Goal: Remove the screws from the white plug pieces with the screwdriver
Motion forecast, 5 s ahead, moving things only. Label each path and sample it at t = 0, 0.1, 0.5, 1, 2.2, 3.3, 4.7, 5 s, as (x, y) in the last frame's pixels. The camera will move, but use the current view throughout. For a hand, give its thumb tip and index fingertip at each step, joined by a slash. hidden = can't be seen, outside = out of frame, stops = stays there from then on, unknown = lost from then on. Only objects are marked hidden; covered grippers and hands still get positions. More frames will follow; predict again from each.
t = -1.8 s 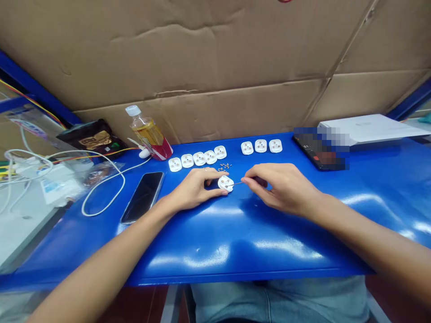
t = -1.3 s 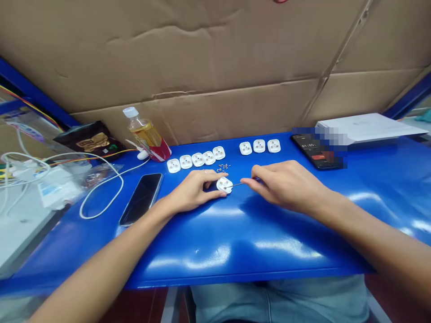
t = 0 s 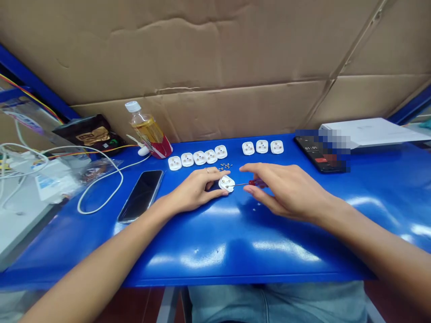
red-handled screwdriver: (250, 183) (251, 183) (251, 181) (250, 182) (251, 181) (249, 183) (249, 165) (249, 164)
left hand: (231, 192)/(234, 175) (231, 193)/(234, 174) (231, 192)/(234, 175) (231, 193)/(234, 175) (229, 192)/(234, 174) (229, 194)/(234, 174) (221, 170)/(234, 169) (221, 170)/(234, 170)
right hand: (250, 186)/(240, 174) (252, 183)/(243, 175) (253, 183)/(242, 176) (249, 186)/(243, 172) (252, 182)/(246, 178) (250, 188)/(244, 184) (253, 169)/(245, 166) (253, 168)/(246, 165)

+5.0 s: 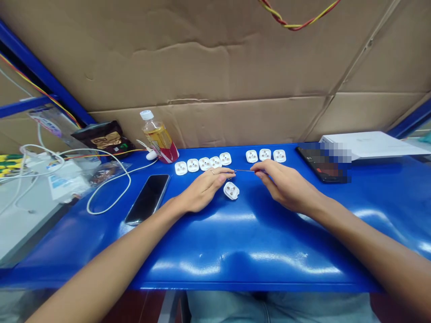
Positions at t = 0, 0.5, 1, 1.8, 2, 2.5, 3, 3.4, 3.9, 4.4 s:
red-handled screwdriver: (253, 171) (258, 166) (276, 146) (274, 152) (275, 154) (264, 183) (258, 192) (255, 190) stops
white plug piece: (231, 191) (233, 191) (234, 148) (238, 157) stops
white plug piece: (252, 156) (252, 156) (252, 156) (252, 156) (254, 158) (234, 193) (230, 195) stops
left hand: (227, 177)/(239, 177) (234, 188)/(229, 189) (235, 149)/(238, 148) (247, 152)/(248, 148) (256, 156)/(252, 155) (238, 186)/(229, 188) (226, 202)/(228, 182) (229, 208)/(230, 192) (233, 208)/(234, 193) (232, 205)/(232, 190)
right hand: (258, 175)/(251, 172) (262, 171)/(255, 168) (285, 151)/(277, 149) (282, 156)/(273, 154) (283, 156)/(272, 156) (269, 179)/(263, 184) (263, 189)/(256, 193) (260, 190)/(254, 193) (254, 193)/(243, 187) (253, 194)/(246, 181)

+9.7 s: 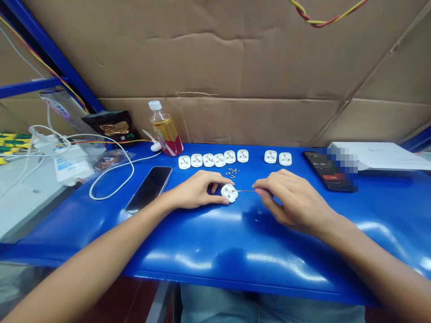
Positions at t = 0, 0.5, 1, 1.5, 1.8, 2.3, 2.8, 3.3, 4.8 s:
red-handled screwdriver: (255, 190) (257, 190) (256, 189) (256, 190) (257, 188) (258, 176) (261, 171) (256, 189) (255, 192)
left hand: (232, 204)/(236, 188) (233, 204)/(236, 187) (232, 204)/(236, 188) (232, 204)/(235, 188) (232, 203)/(237, 184) (233, 176)/(240, 178) (233, 175)/(240, 175) (232, 208)/(237, 183) (236, 204)/(242, 190)
right hand: (258, 193)/(254, 191) (262, 191)/(253, 185) (261, 195)/(254, 188) (259, 191)/(254, 186) (264, 190)/(256, 190) (259, 180)/(254, 178) (263, 177)/(257, 175) (265, 191)/(258, 192) (258, 195)/(247, 193)

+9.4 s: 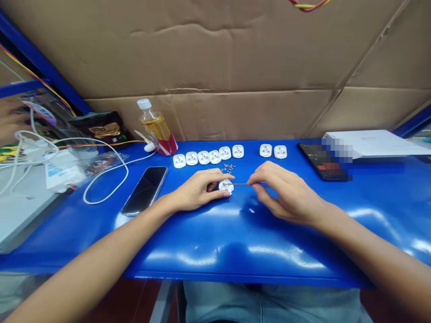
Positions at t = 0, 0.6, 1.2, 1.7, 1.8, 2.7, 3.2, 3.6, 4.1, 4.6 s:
red-handled screwdriver: (250, 184) (250, 183) (249, 183) (251, 170) (250, 170) (257, 181) (252, 186) stops
left hand: (231, 195)/(237, 179) (231, 196)/(237, 179) (230, 198)/(236, 180) (227, 183)/(233, 176) (229, 186)/(235, 175) (227, 202)/(232, 175) (229, 197)/(230, 180) stops
right hand: (256, 187)/(248, 187) (252, 186)/(248, 180) (253, 187)/(249, 187) (254, 174)/(249, 168) (252, 174)/(247, 168) (263, 181)/(258, 184) (256, 189)/(249, 189) (250, 189)/(242, 187) (253, 188)/(242, 186) (252, 188)/(243, 183)

